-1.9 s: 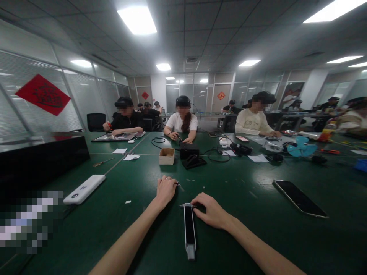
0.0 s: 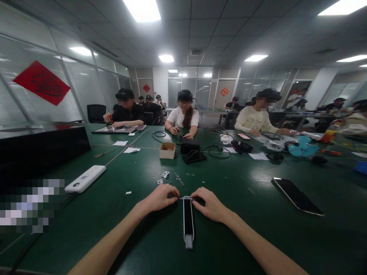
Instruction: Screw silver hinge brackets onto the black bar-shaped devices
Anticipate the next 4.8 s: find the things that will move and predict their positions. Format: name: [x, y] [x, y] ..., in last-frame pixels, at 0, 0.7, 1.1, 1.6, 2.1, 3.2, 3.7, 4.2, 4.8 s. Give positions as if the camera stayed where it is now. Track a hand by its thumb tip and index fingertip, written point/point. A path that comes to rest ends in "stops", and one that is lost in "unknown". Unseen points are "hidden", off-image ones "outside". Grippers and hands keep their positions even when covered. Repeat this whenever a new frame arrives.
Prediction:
left hand: [177, 199]/[180, 199] [180, 201]/[181, 199] [182, 201]/[184, 201] [176, 186]/[178, 184] [179, 185]/[181, 180] [176, 198]/[179, 199] [177, 197]/[179, 199] [178, 198]/[181, 199] [177, 198]/[182, 198]

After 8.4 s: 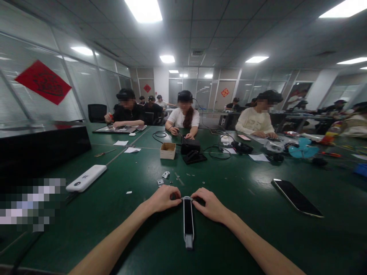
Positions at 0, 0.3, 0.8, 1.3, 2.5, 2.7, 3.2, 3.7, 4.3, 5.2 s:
left hand: [181, 201]/[181, 200] [182, 203]/[182, 199] [182, 201]/[182, 200] [183, 202]/[182, 198] [171, 194]/[172, 195] [171, 201]/[170, 200] [174, 199]/[176, 197] [178, 199]/[179, 199] [178, 199]/[179, 199] [181, 200]/[182, 199]

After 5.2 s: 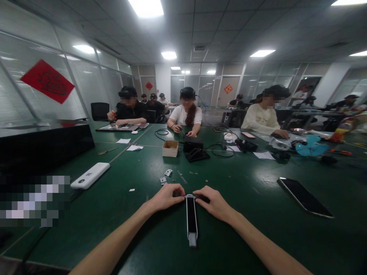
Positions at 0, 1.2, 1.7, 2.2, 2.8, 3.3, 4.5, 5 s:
silver hinge bracket: [163, 180] [162, 180] [164, 179] [175, 195] [178, 199] [179, 199] [179, 202] [179, 202]
silver hinge bracket: [169, 173] [169, 173] [169, 173] [169, 173] [169, 173] [169, 173] [169, 174] [193, 187]
left hand: [184, 198]/[185, 197] [168, 183]/[165, 175] [169, 183]/[166, 178] [177, 203]/[180, 193] [181, 207]/[182, 197] [182, 205]/[183, 197] [171, 173]/[169, 173] [186, 187]/[191, 188]
right hand: [197, 200]/[192, 195] [197, 203]/[191, 195] [197, 202]/[192, 196] [197, 200]/[193, 197] [200, 198]/[195, 195] [199, 198]/[194, 194] [198, 196]/[193, 193] [203, 189]/[199, 182]

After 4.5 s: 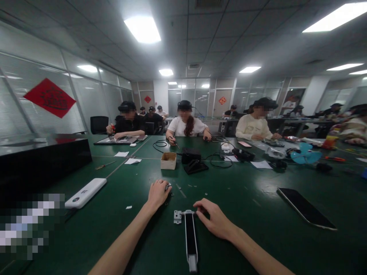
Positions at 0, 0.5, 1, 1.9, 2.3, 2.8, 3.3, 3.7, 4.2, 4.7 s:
silver hinge bracket: [168, 186] [192, 201] [200, 202] [202, 214] stops
left hand: [170, 186]/[168, 186] [186, 201]/[190, 202] [188, 201]/[193, 197] [181, 213]/[182, 212] [181, 213]/[180, 212] [169, 197]/[171, 195] [166, 202]/[168, 202] [171, 203]/[174, 202] [179, 213]/[183, 210] [179, 213]/[185, 209]
right hand: [198, 210]/[193, 207] [203, 202]/[198, 195] [201, 202]/[199, 196] [202, 213]/[199, 208] [198, 214]/[196, 213] [203, 203]/[201, 200] [203, 204]/[200, 199] [203, 204]/[198, 200] stops

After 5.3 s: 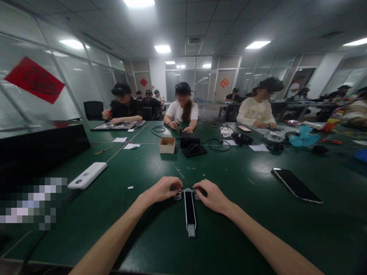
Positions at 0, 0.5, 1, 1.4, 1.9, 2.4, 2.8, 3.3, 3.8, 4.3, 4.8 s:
left hand: [179, 193]/[182, 190] [180, 194]/[184, 189] [169, 180]/[173, 175] [169, 179]/[171, 180] [187, 187]/[188, 188] [191, 193]/[193, 188] [191, 193]/[195, 184] [181, 186]/[183, 186] [179, 193]/[180, 193] stops

